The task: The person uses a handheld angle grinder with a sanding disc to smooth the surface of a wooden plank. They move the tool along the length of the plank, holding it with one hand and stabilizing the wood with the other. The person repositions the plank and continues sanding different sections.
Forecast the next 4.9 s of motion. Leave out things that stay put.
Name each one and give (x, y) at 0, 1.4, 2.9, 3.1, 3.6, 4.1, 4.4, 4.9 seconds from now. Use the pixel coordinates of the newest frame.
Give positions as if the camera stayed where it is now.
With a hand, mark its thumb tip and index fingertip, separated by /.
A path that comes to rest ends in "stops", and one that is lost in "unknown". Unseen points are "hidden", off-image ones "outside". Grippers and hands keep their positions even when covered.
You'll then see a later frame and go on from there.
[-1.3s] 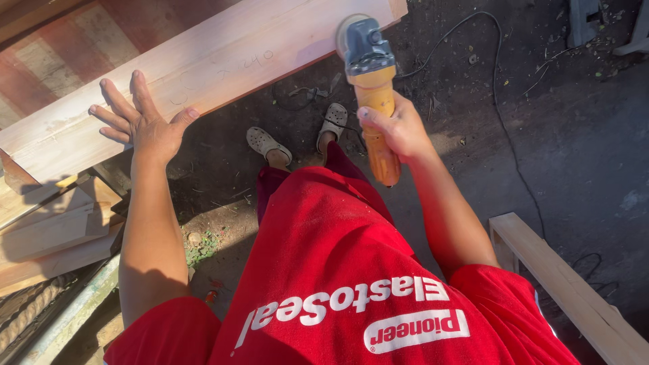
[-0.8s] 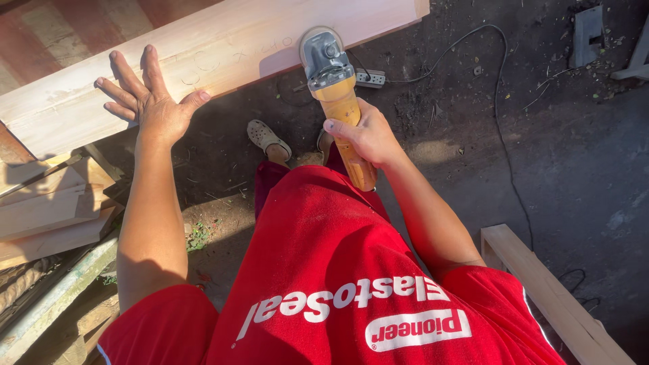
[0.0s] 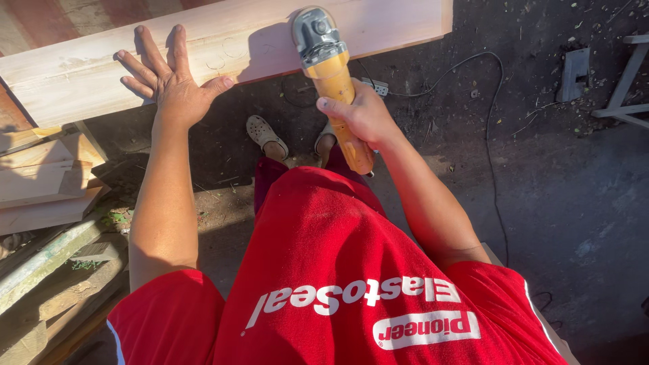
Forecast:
yellow angle grinder: (334, 86) (287, 161) (398, 88) (420, 88) (339, 118) (315, 118) (353, 105) (361, 108)
pale wooden plank: (223, 46) (280, 94) (230, 66) (231, 66) (235, 66) (231, 68) (231, 66) (241, 61)
left hand: (232, 83)/(179, 29) (186, 96)/(162, 70) (146, 83)/(111, 53) (143, 84)/(107, 53) (141, 78)/(104, 49) (146, 81)/(106, 48) (144, 77)/(106, 48) (152, 71)/(116, 43)
right hand: (327, 102)/(332, 90) (281, 170)/(291, 160) (389, 92)/(390, 90) (404, 93)/(402, 92) (326, 130)/(331, 120) (308, 133)/(313, 120) (340, 117)/(343, 110) (350, 117)/(351, 112)

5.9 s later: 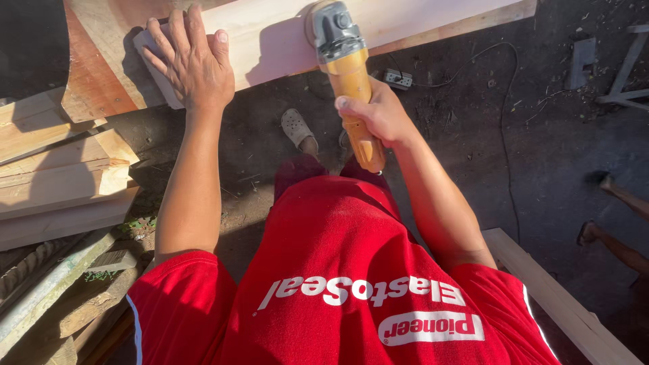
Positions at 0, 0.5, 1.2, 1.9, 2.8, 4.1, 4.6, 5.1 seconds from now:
yellow angle grinder: (348, 83) (436, 56) (422, 69) (417, 83) (438, 59) (434, 54) (523, 105) (391, 136)
pale wooden plank: (330, 28) (330, 25) (324, 23) (313, 31) (288, 30) (276, 26) (278, 34) (284, 52)
left hand: (223, 33)/(193, 6) (232, 40)/(193, 7) (238, 40)/(190, 4) (241, 42)/(194, 4) (276, 92)/(246, 38) (276, 87)/(234, 26) (235, 99)/(232, 64) (169, 120)/(162, 89)
right hand: (345, 98)/(345, 89) (427, 63)/(423, 61) (409, 78)/(408, 72) (405, 94)/(403, 89) (425, 73)/(423, 68) (429, 72)/(426, 68) (514, 120)/(498, 107) (384, 164)/(379, 129)

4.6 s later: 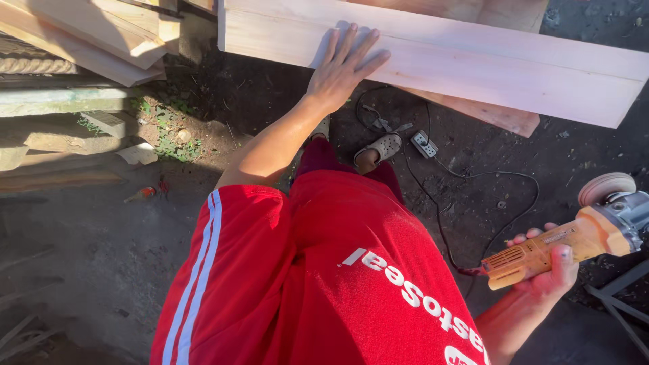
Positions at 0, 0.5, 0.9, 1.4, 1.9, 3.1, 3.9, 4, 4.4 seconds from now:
yellow angle grinder: (573, 239) (481, 191) (411, 138) (293, 82) (331, 77) (410, 93) (310, 59) (351, 66) (359, 82)
pale wooden plank: (431, 56) (432, 72) (445, 53) (424, 42) (427, 34) (455, 28) (443, 25) (437, 24) (451, 22)
left hand: (349, 75)/(382, 48) (291, 48)/(314, 21) (292, 28)/(305, 4) (296, 32)/outside (288, 32)/outside (289, 30)/outside (286, 27)/outside (286, 29)/outside (289, 31)/outside
right hand: (562, 246)/(548, 229) (461, 208)/(466, 180) (389, 167)/(397, 137) (274, 114)/(293, 98) (311, 97)/(331, 87) (394, 105)/(404, 100) (297, 77)/(312, 74) (337, 80)/(348, 79) (343, 94)/(354, 89)

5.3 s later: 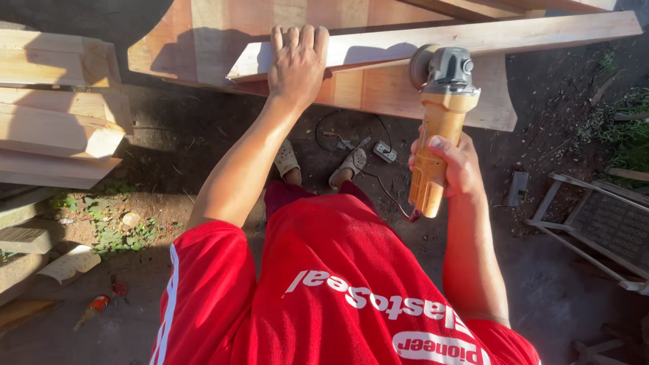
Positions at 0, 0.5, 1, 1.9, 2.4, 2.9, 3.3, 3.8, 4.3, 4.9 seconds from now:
yellow angle grinder: (442, 126) (408, 100) (517, 102) (496, 93) (614, 106) (582, 107) (639, 109) (628, 99) (629, 109) (515, 90)
pale wooden plank: (436, 43) (458, 49) (457, 55) (422, 41) (419, 53) (413, 53) (407, 56) (404, 54) (413, 55) (419, 46)
left hand: (322, 58)/(321, 25) (321, 67)/(322, 37) (329, 72)/(330, 43) (360, 64)/(381, 15) (362, 71)/(365, 35) (347, 76)/(345, 45) (342, 81)/(341, 49) (342, 78)/(337, 47) (341, 81)/(343, 48) (348, 65)/(350, 28)
right hand: (437, 141)/(427, 129) (406, 120)/(400, 109) (510, 105)/(500, 106) (496, 109)/(486, 100) (614, 102)/(597, 102) (579, 114)/(565, 110) (633, 108)/(613, 107) (626, 95)/(602, 95) (624, 105)/(603, 105) (516, 103)/(502, 96)

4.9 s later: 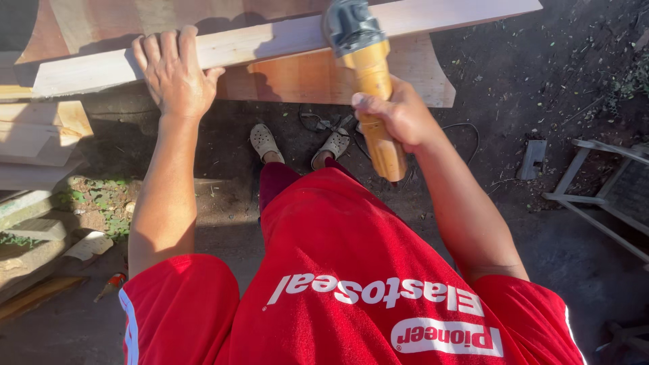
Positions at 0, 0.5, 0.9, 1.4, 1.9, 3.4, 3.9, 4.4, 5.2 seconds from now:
yellow angle grinder: (370, 81) (332, 94) (255, 101) (275, 96) (307, 87) (387, 225) (388, 282) (402, 284) (458, 271)
pale wooden plank: (289, 38) (305, 36) (326, 32) (335, 38) (331, 31) hidden (219, 32) (181, 78) (225, 56)
left hand: (215, 68)/(190, 30) (134, 40)/(108, 22) (120, 42)/(110, 41) (120, 49)/(116, 36) (84, 54)/(95, 39) unknown
right hand: (366, 97)/(365, 88) (322, 108)/(326, 103) (250, 118)/(260, 105) (265, 111)/(272, 106) (296, 100)/(303, 97) (388, 229)/(376, 220) (393, 286)/(381, 270) (407, 288)/(395, 272) (469, 277)/(455, 256)

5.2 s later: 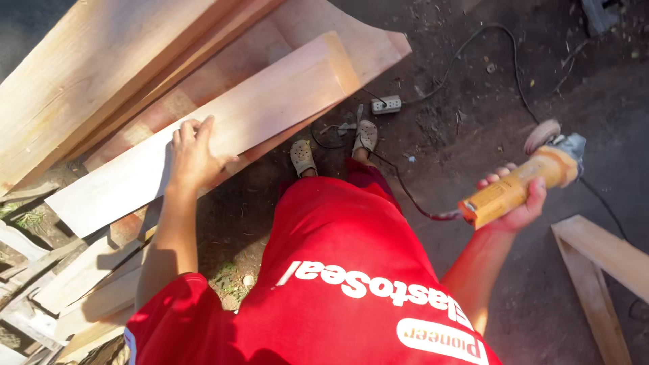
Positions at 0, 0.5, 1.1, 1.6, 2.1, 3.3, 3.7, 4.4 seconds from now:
yellow angle grinder: (527, 180) (511, 140) (512, 142) (527, 173) (513, 198) (421, 234) (414, 253) (437, 232)
pale wooden plank: (208, 137) (206, 128) (227, 115) stops
tan wooden plank with pencil marks: (112, 66) (112, 66) (112, 66) (152, 50) (144, 41) (147, 130) (161, 152) (188, 144)
left hand: (236, 157)/(206, 112) (235, 146)/(208, 116) (240, 134)/(214, 102) (167, 53)/(143, 38) (142, 46)/(145, 7) (111, 159)/(127, 135) (158, 165)/(159, 150) (210, 208)/(188, 166)
right hand: (545, 179)/(516, 164) (529, 146)/(497, 139) (523, 151)/(502, 131) (525, 184)/(510, 163) (516, 208)/(497, 193) (422, 237)/(412, 224) (414, 254)/(405, 243) (432, 237)/(424, 223)

